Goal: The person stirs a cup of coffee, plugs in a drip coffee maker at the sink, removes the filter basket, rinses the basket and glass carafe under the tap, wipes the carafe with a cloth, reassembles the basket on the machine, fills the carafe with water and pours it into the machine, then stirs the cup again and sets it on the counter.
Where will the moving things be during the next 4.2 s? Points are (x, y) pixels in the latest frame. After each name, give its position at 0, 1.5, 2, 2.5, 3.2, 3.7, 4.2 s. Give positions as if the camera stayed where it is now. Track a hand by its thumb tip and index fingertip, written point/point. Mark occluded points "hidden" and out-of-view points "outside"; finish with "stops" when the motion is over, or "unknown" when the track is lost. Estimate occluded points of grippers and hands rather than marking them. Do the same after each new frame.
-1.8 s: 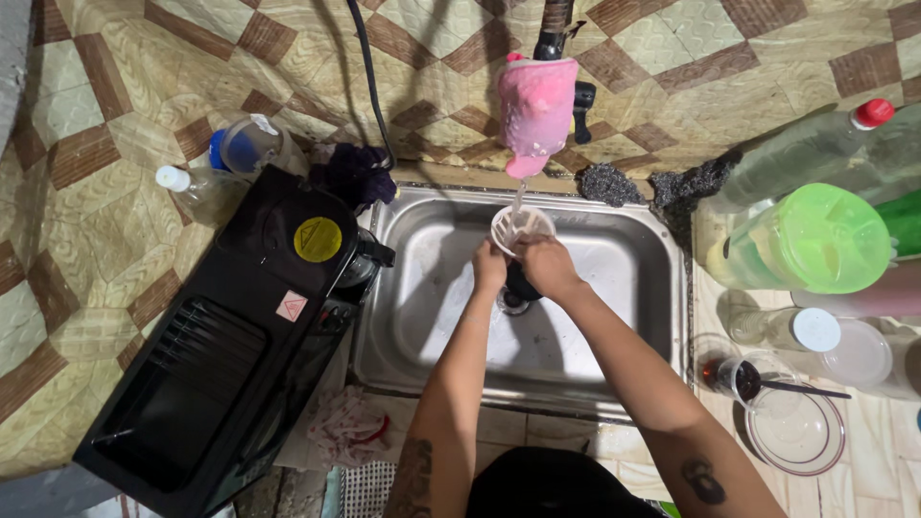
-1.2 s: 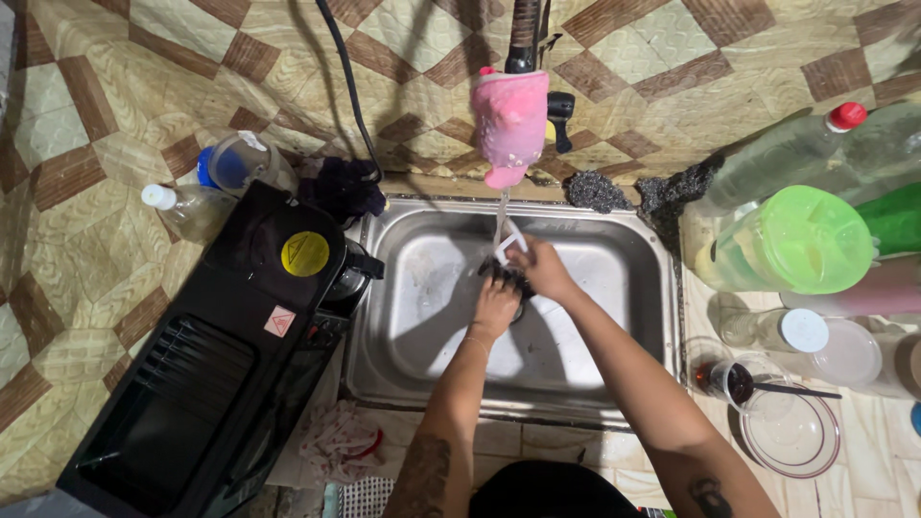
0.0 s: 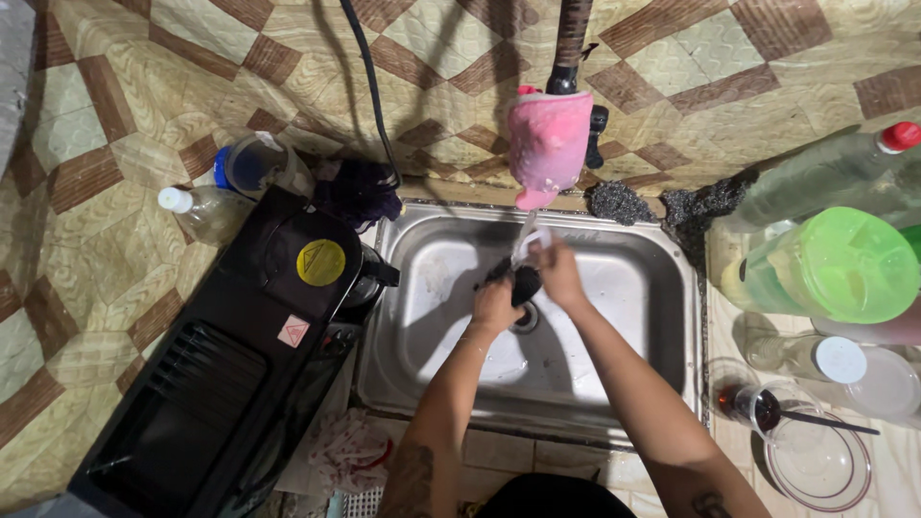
white mesh coffee filter: (531, 246) (593, 266) (604, 272) stops
black filter basket holder: (514, 282) (509, 279) (518, 256) (532, 250) (506, 260) (523, 256) (512, 244)
left hand: (521, 308)/(512, 283) (485, 262)/(498, 268) (524, 289)/(533, 267) (526, 285)/(539, 272) (508, 293)/(518, 279) (521, 289)/(532, 277) (514, 277)/(526, 263)
right hand: (539, 249)/(542, 228) (599, 270)/(600, 260) (612, 277)/(613, 267) (615, 281)/(616, 270) stops

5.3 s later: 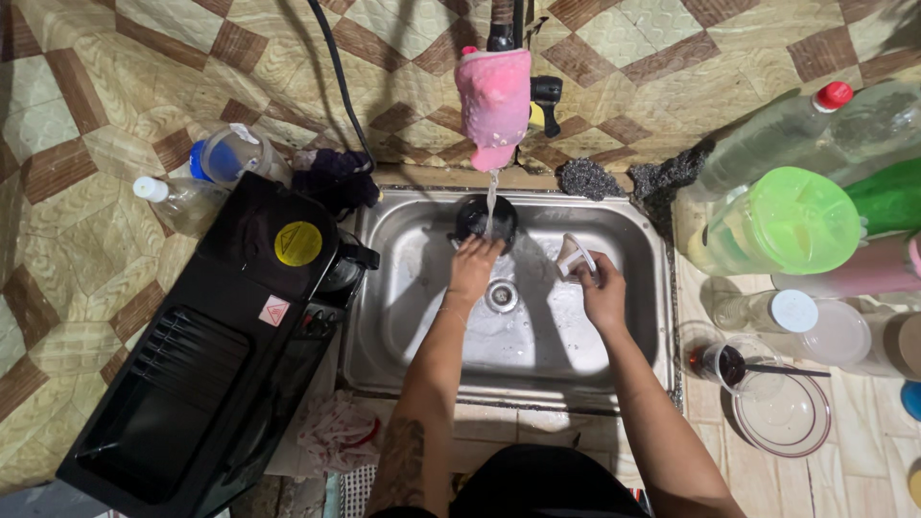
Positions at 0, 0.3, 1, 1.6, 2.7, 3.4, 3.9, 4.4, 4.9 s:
white mesh coffee filter: (574, 258) (570, 256) (618, 145) (575, 115) (669, 329) (756, 434) (768, 412) (769, 401) (769, 401)
black filter basket holder: (485, 223) (485, 236) (524, 273) (536, 271) (616, 322) (664, 395) (688, 410) (633, 372) (510, 357)
black tap handle: (547, 104) (547, 104) (547, 104) (552, 92) (519, 78) stops
left hand: (489, 255)/(502, 240) (500, 265)/(497, 235) (530, 269)/(520, 248) (538, 272)/(529, 244) (624, 347)/(604, 299) (656, 440)/(675, 395) (670, 457)/(708, 443) (636, 435)/(667, 417) (541, 431)/(542, 409)
right hand: (582, 268)/(580, 259) (580, 252)/(584, 242) (552, 142)/(573, 141) (558, 76)/(588, 85) (706, 346)/(708, 335) (736, 472)/(748, 465) (750, 444)/(766, 436) (651, 394)/(654, 367) (520, 362)/(501, 366)

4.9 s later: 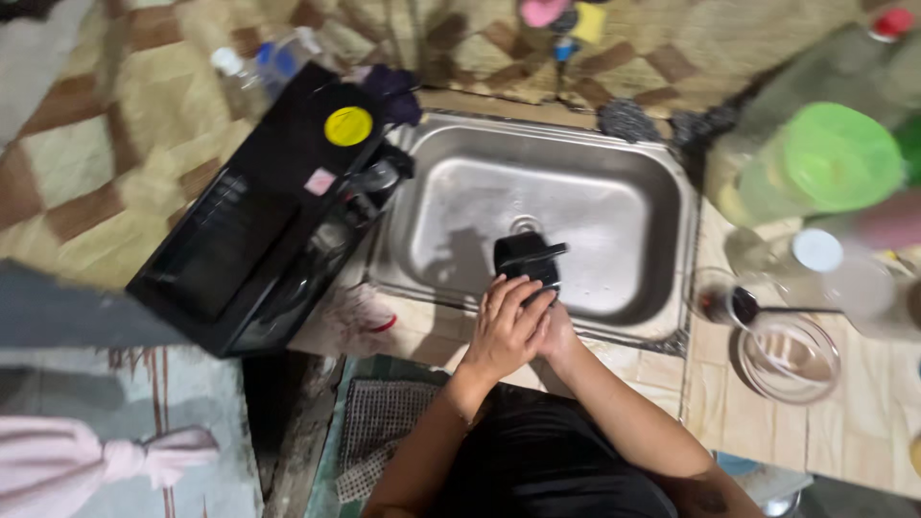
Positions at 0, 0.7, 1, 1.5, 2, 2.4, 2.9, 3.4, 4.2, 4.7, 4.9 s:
black filter basket holder: (527, 263) (387, 298) (333, 340) (353, 304) (378, 228) (384, 237) (428, 238) (416, 210) (429, 221) (427, 207) (429, 209)
white cloth with red dots and trim: (358, 317) (358, 317) (348, 297) (422, 264) (374, 245) (386, 228) (427, 263) (495, 229) (424, 221) (467, 265) (465, 270)
left hand: (545, 318)/(549, 293) (366, 326)/(355, 321) (320, 363)/(320, 369) (332, 331)/(335, 341) (383, 277)/(375, 261) (383, 265)/(375, 271) (371, 251)/(385, 252) (392, 244)/(401, 251) (417, 254)/(430, 261) (406, 244)/(411, 248) (403, 246)/(404, 250)
right hand: (537, 283)/(519, 282) (420, 254)/(414, 274) (374, 313)/(348, 286) (426, 252)/(424, 239) (373, 291)/(343, 264) (394, 232)/(391, 195) (444, 206)/(409, 205) (498, 224)/(530, 212) (438, 249)/(426, 221) (478, 218)/(461, 226) (478, 217)/(456, 222)

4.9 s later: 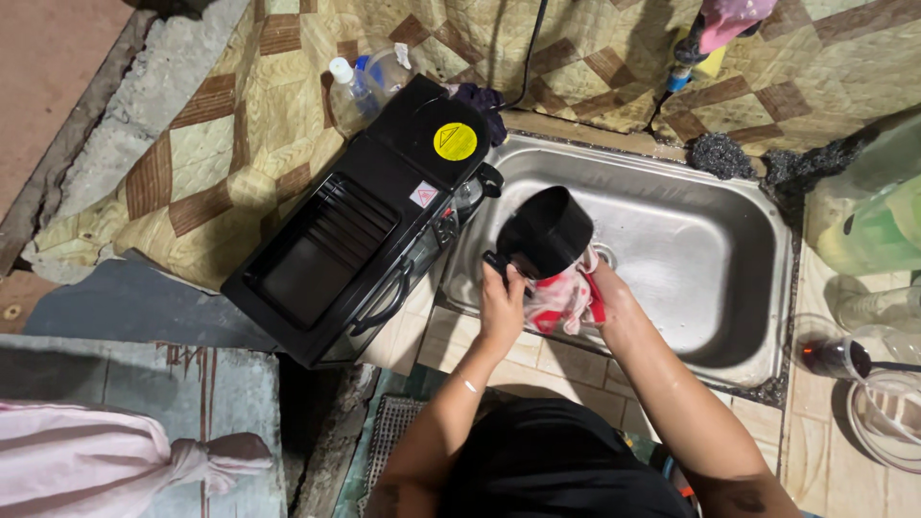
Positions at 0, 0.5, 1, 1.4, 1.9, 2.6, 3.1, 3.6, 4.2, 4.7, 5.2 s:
black filter basket holder: (545, 233) (514, 242) (540, 237) (522, 235) (526, 237) (542, 248) (547, 249) (539, 285) (541, 310) (538, 284) (521, 290)
white cloth with red dots and trim: (564, 298) (622, 242) (545, 247) (530, 241) (566, 250) (573, 306) (616, 248) (577, 242) (568, 246) (538, 295) (549, 305)
left hand: (513, 268)/(513, 271) (489, 272)/(501, 285) (512, 279)/(522, 283) (508, 276)/(519, 290) (510, 278)/(514, 277) (509, 283)/(497, 274) (496, 276)/(494, 260) (488, 263)/(493, 249) (503, 281)/(499, 265) (509, 277)/(501, 271) (489, 289)/(480, 282)
right hand: (582, 245)/(558, 249) (650, 217)/(616, 206) (539, 292)/(522, 272) (533, 282)/(526, 235) (574, 234)/(564, 222) (578, 266)/(553, 268) (640, 227)/(619, 217) (580, 270)/(572, 239) (569, 260)/(555, 239) (518, 343)/(527, 275) (519, 328)/(529, 312)

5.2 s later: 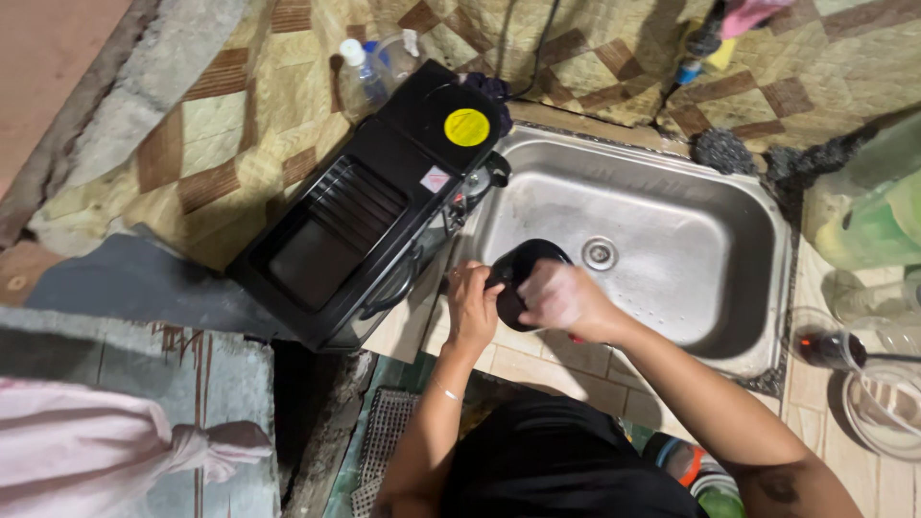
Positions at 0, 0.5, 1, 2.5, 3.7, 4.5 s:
white mesh coffee filter: (885, 403) (885, 403) (885, 403) (885, 403) (868, 414) (919, 406)
black filter basket holder: (530, 283) (476, 289) (493, 304) (596, 294) (786, 401) (777, 364)
white cloth with red dots and trim: (557, 299) (484, 283) (512, 321) (383, 165) stops
left hand: (498, 281)/(489, 273) (443, 266)/(442, 259) (458, 276)/(457, 277) (544, 281)/(543, 286) (750, 364)/(744, 369) (731, 371)/(731, 365)
right hand: (525, 322)/(537, 306) (515, 366)/(475, 288) (516, 356)/(502, 320) (656, 232)/(659, 208) (828, 444)/(839, 421) (858, 443)/(874, 417)

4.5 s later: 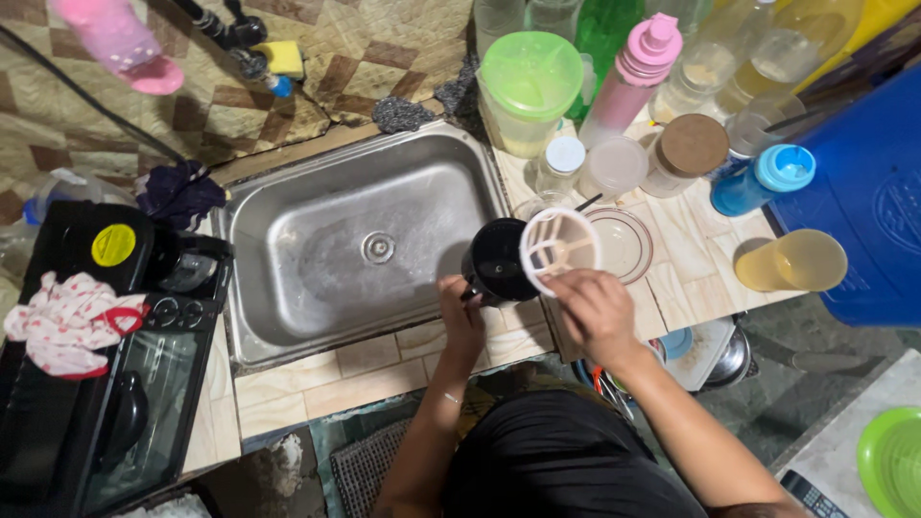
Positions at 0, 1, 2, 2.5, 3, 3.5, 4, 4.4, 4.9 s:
white mesh coffee filter: (558, 249) (461, 271) (244, 213) (182, 199) (154, 206) (142, 213) (131, 224) (134, 225) (167, 241)
black filter basket holder: (504, 260) (461, 273) (230, 228) (172, 207) (140, 209) (127, 215) (120, 224) (125, 226) (163, 242)
left hand: (475, 290)/(471, 285) (434, 306)/(426, 294) (213, 268)/(187, 265) (133, 288)/(99, 279) (123, 281)/(97, 275) (127, 284)/(99, 277) (94, 266)/(60, 246) (95, 258)/(66, 237) (94, 263)/(69, 235)
right hand: (564, 295)/(547, 274) (475, 310)/(469, 255) (249, 257)/(222, 181) (166, 232)/(178, 177) (146, 234)/(153, 172) (138, 240)/(135, 173) (145, 251)/(111, 178) (159, 256)/(115, 177) (197, 269)/(157, 203)

